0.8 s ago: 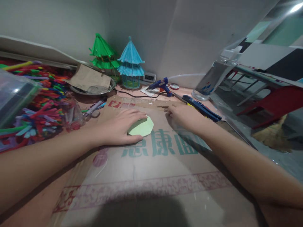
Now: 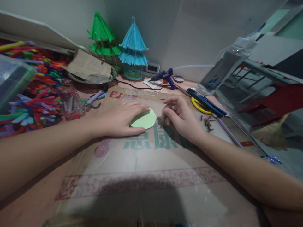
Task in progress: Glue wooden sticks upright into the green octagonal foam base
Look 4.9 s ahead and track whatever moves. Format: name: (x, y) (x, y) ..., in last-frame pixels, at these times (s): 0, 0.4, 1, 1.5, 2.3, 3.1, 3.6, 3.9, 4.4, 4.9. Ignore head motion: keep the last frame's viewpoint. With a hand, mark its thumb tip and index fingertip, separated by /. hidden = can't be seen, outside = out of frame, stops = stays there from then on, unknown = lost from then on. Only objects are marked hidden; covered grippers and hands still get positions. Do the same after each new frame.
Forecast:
brown wooden stick: (166, 117) (160, 120) (167, 120) (167, 116) (158, 122) (160, 122) (158, 122) (158, 122) stops
left hand: (144, 131)/(150, 112) (144, 131)/(150, 112) (144, 131)/(150, 113) (145, 131)/(150, 113) (142, 135)/(155, 116) (142, 135)/(156, 117) (142, 135)/(156, 117) (142, 135)/(156, 118) (142, 135)/(156, 116) (144, 136)/(157, 119)
right hand: (163, 111)/(164, 105) (156, 124)/(161, 121) (165, 104)/(168, 114) (168, 98)/(167, 112) (155, 117)/(156, 126) (155, 118)/(156, 125) (153, 118)/(155, 125) (152, 119)/(154, 125) (150, 119)/(153, 125) (153, 121)/(152, 111)

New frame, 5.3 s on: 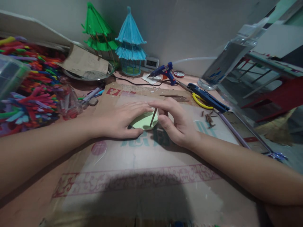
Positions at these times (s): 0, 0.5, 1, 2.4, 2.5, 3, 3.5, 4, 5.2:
green octagonal foam base: (144, 121) (144, 121) (144, 121) (146, 117) (146, 117) (155, 113) (158, 114) (157, 115) (155, 115)
brown wooden stick: (153, 117) (155, 117) (155, 116) (152, 117) (152, 117) (152, 112) (154, 113) (150, 110) (149, 109)
left hand: (142, 132)/(152, 116) (143, 131)/(158, 110) (143, 132)/(154, 112) (147, 130)/(148, 99) (148, 134)/(148, 104) (150, 119)/(151, 101) (153, 114)/(155, 101) (152, 112)/(152, 103) (151, 110)/(150, 110)
right hand: (159, 118)/(147, 105) (150, 116)/(149, 113) (151, 115)/(153, 119) (160, 107)/(153, 99) (160, 108)/(152, 98) (163, 101)/(157, 100) (155, 131)/(149, 96) (150, 136)/(149, 95) (150, 132)/(148, 100)

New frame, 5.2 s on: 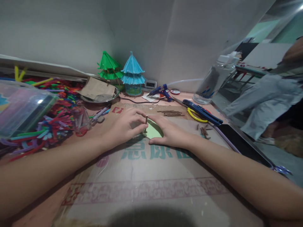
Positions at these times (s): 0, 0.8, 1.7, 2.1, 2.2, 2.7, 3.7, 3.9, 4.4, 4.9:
left hand: (147, 126)/(146, 125) (146, 127)/(150, 115) (144, 128)/(151, 112) (148, 126)/(147, 124) (148, 126)/(147, 127) (148, 126)/(146, 128) (144, 125)/(147, 121) (137, 122)/(146, 116) (141, 118)/(144, 114) (141, 119)/(145, 115)
right hand: (148, 145)/(145, 117) (148, 144)/(146, 118) (148, 145)/(146, 119) (147, 145)/(145, 119) (148, 145)/(145, 119) (148, 145)/(145, 120) (148, 145)/(144, 119) (148, 144)/(144, 118) (149, 140)/(149, 114) (156, 136)/(145, 117)

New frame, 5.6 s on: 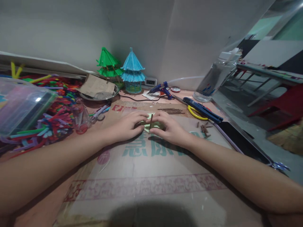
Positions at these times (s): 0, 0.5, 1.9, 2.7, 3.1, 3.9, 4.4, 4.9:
brown wooden stick: (151, 124) (152, 122) (150, 124) (150, 124) (150, 123) (146, 120) stops
left hand: (144, 126)/(149, 125) (145, 126)/(149, 125) (145, 127)/(150, 125) (144, 127)/(149, 125) (145, 126)/(149, 125) (142, 123)/(148, 121) (139, 122)/(147, 118) (148, 125)/(146, 125)
right hand: (150, 129)/(148, 124) (149, 126)/(151, 127) (154, 124)/(150, 108) (151, 125)/(151, 121) (149, 127)/(152, 129) (157, 123)/(148, 115) (151, 132)/(148, 114) (152, 131)/(147, 115)

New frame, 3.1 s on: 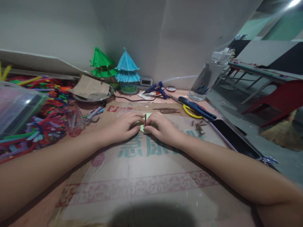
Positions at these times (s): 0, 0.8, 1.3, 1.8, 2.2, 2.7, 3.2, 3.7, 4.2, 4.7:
left hand: (140, 126)/(144, 125) (137, 124)/(143, 121) (134, 123)/(142, 119) (143, 125)/(142, 125) (142, 124)/(141, 126) (142, 124)/(141, 126) (137, 128)/(145, 118) (140, 128)/(145, 123) (141, 129)/(146, 126) (141, 130)/(145, 126)
right hand: (145, 127)/(147, 129) (152, 123)/(143, 115) (147, 131)/(143, 114) (147, 131)/(142, 115) (147, 131)/(142, 116) (147, 131)/(142, 116) (150, 131)/(142, 114) (147, 122)/(144, 115) (145, 123)/(145, 125) (146, 122)/(146, 125)

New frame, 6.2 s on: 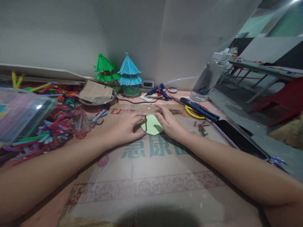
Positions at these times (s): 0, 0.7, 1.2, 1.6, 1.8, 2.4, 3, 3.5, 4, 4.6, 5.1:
brown wooden stick: (146, 124) (144, 119) (143, 119) (143, 119) (143, 119) (143, 119) (143, 119) (143, 119) (144, 120) (141, 117) (141, 117)
left hand: (145, 131)/(146, 124) (139, 122)/(143, 115) (144, 124)/(143, 126) (144, 125)/(144, 125) (144, 124)/(144, 124) (140, 122)/(144, 105) (141, 123)/(147, 107) (142, 123)/(144, 107) (145, 126)/(145, 120) (143, 125)/(142, 121) (142, 123)/(142, 119)
right hand: (155, 114)/(153, 105) (146, 137)/(148, 109) (146, 136)/(146, 109) (146, 136)/(146, 111) (146, 137)/(145, 112) (146, 136)/(146, 112) (145, 136)/(145, 114) (145, 136)/(145, 113) (156, 139)/(148, 112) (153, 141)/(147, 113) (159, 114)/(153, 110)

